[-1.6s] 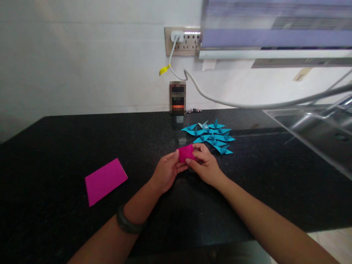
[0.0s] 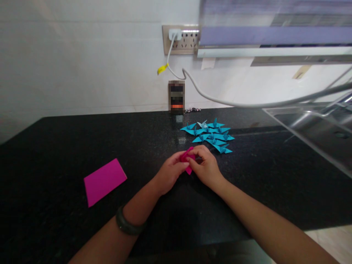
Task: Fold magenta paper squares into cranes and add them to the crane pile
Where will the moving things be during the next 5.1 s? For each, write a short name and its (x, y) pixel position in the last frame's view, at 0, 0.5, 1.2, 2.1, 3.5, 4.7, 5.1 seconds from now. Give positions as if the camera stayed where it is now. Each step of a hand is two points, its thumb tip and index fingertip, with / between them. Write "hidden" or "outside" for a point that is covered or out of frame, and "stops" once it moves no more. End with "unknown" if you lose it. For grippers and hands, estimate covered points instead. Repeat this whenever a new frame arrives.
left hand: (189, 164)/(191, 153) (187, 156)/(192, 153) (189, 162)/(192, 159) (183, 157)/(186, 153) (183, 157)/(186, 160) (182, 157)/(179, 156) (187, 161)/(187, 155)
right hand: (189, 158)/(188, 157) (189, 161)/(186, 154) (191, 162)/(184, 159) (186, 158)/(188, 163) (184, 157)/(190, 165) (187, 159)/(187, 160) (187, 158)/(185, 155)

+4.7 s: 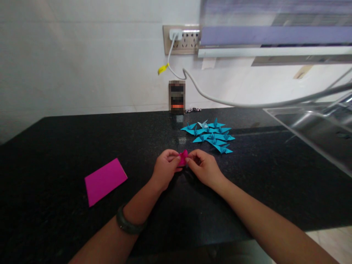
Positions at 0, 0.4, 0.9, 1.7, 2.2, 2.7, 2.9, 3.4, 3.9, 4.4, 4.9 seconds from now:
folded magenta origami paper: (183, 158) (185, 161) (186, 163) (186, 163) (186, 163) (185, 166) (185, 166) (184, 164) (184, 163) (184, 163) (186, 166)
left hand: (183, 157)/(179, 156) (188, 161)/(188, 155) (187, 162)/(187, 158) (187, 164)/(187, 160) (186, 154)/(189, 164) (189, 159)/(190, 168) (188, 161)/(190, 165) (184, 160)/(187, 162) (184, 159)/(186, 158) (187, 162)/(187, 161) (188, 164)/(187, 165)

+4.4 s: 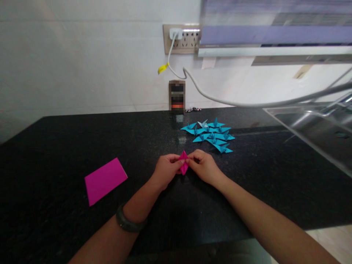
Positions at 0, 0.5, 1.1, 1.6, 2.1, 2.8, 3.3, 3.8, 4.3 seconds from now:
folded magenta origami paper: (184, 163) (186, 165) (187, 166) (186, 168) (186, 170) (186, 169) (186, 167) (185, 167) (179, 158)
left hand: (187, 161)/(187, 161) (188, 163)/(187, 164) (188, 166)/(188, 166) (186, 166)/(187, 167) (189, 166)/(188, 167) (189, 164)/(188, 167) (188, 164)/(187, 166) (190, 166)/(186, 156) (181, 154)/(175, 152)
right hand: (188, 160)/(186, 162) (188, 157)/(187, 159) (190, 154)/(190, 161) (183, 161)/(185, 162) (185, 162)/(185, 162) (186, 161)/(184, 161) (190, 151)/(186, 160) (187, 159)/(186, 162) (183, 163)/(185, 168)

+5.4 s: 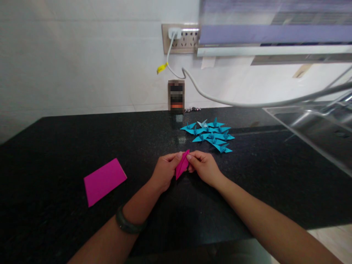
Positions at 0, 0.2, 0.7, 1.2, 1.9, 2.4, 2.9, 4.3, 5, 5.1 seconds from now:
folded magenta origami paper: (183, 164) (183, 164) (183, 164) (183, 164) (183, 164) (184, 164) (183, 161) (184, 157) stops
right hand: (187, 156)/(186, 162) (186, 156)/(186, 163) (184, 157)/(186, 160) (183, 158)/(187, 161) (184, 158)/(186, 158) (188, 159)/(186, 162) (188, 153)/(190, 158) (191, 157)/(187, 150) stops

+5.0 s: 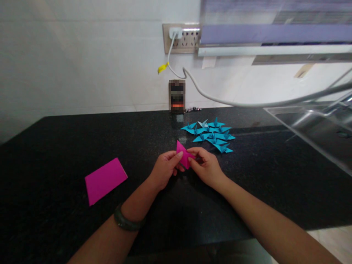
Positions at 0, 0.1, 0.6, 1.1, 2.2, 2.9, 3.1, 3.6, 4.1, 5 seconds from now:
left hand: (184, 153)/(185, 159) (185, 155)/(186, 158) (187, 160)/(185, 159) (186, 162)/(180, 159) (188, 158)/(187, 153) (190, 159)/(188, 155) (190, 158)/(187, 154) (189, 160)/(188, 153) (181, 156)/(186, 152) (180, 150)/(186, 152)
right hand: (190, 159)/(187, 153) (191, 158)/(188, 151) (193, 155)/(190, 146) (191, 158)/(192, 146) (193, 154)/(186, 147) (191, 155)/(191, 153) (191, 155)/(191, 155) (188, 162)/(180, 161) (187, 161)/(179, 156) (193, 152)/(194, 156)

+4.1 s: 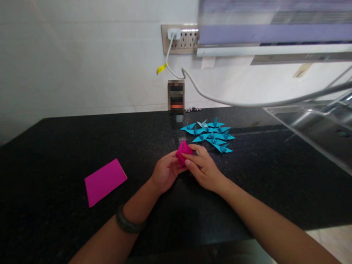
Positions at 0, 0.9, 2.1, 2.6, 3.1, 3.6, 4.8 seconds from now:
folded magenta origami paper: (183, 153) (182, 156) (188, 160) (182, 157) (183, 157) (183, 160) (184, 156)
left hand: (181, 157)/(186, 152) (179, 150)/(186, 153) (186, 161)/(190, 152) (182, 154)/(186, 157) (186, 157)/(189, 157) (186, 157)/(185, 159) (186, 158)/(183, 155)
right hand: (187, 162)/(179, 157) (192, 152)/(194, 156) (192, 158)/(193, 165) (189, 153)/(190, 157) (185, 156)/(190, 159) (185, 159)/(189, 161) (187, 158)/(186, 155)

